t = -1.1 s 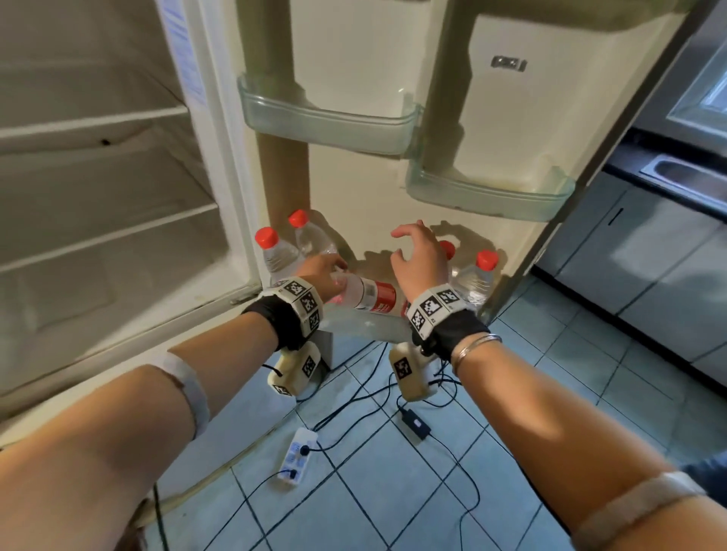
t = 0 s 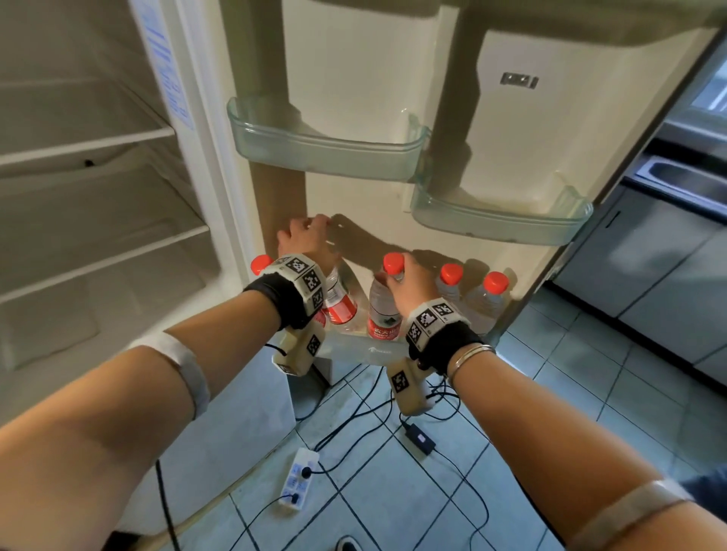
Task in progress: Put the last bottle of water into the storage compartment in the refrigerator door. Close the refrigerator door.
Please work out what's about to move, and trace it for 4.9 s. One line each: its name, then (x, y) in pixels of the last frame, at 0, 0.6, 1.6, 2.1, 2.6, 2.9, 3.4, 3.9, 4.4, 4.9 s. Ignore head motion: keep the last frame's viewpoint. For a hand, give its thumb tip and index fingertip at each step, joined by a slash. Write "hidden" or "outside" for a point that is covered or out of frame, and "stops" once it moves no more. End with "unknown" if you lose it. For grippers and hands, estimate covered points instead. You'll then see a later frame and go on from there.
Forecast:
clear water bottle with red cap and blue-green label: (268, 276) (268, 276) (297, 302) (316, 292) (315, 306) (315, 306) (315, 306) (315, 306) (315, 306) hidden
clear water bottle with red cap and red-white label: (335, 291) (353, 295) (353, 309) (353, 309) (353, 309) (353, 309) (353, 309) (353, 309) (353, 309) hidden
upper refrigerator door with storage bins: (426, 165) (426, 165) (426, 165) (426, 165) (426, 165) (426, 165) (424, 164) (436, 220) (443, 337) outside
left hand: (336, 251)/(327, 223) (354, 253)/(365, 246) (287, 278)/(287, 255) (325, 261)/(328, 244) (331, 240)/(328, 226) (307, 236)/(307, 220) (305, 271)/(301, 256) (250, 377)/(248, 352) outside/(104, 535) outside
right hand: (385, 274)/(392, 262) (385, 271)/(399, 266) (385, 272)/(402, 258) (400, 269)/(415, 256) (532, 268)/(543, 257) (596, 224)/(612, 203) (587, 215)/(598, 193) (613, 282)/(644, 268) (502, 501)/(539, 427) outside

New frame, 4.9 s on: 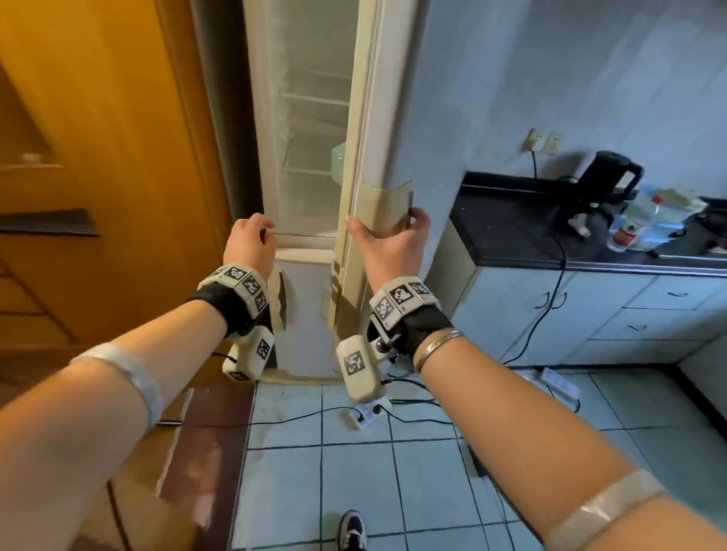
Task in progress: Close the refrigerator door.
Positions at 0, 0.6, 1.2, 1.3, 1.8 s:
upper refrigerator door with storage bins: (415, 142) (384, 71) (386, 45) (387, 46) (380, 49)
left hand: (268, 229)/(271, 222) (218, 168)/(218, 161) (223, 126)/(222, 118) (227, 122)/(226, 114) (240, 122)/(242, 114)
right hand: (348, 217)/(405, 210) (293, 170)/(296, 152) (319, 117)/(318, 75) (322, 113)/(325, 72) (323, 116)/(328, 74)

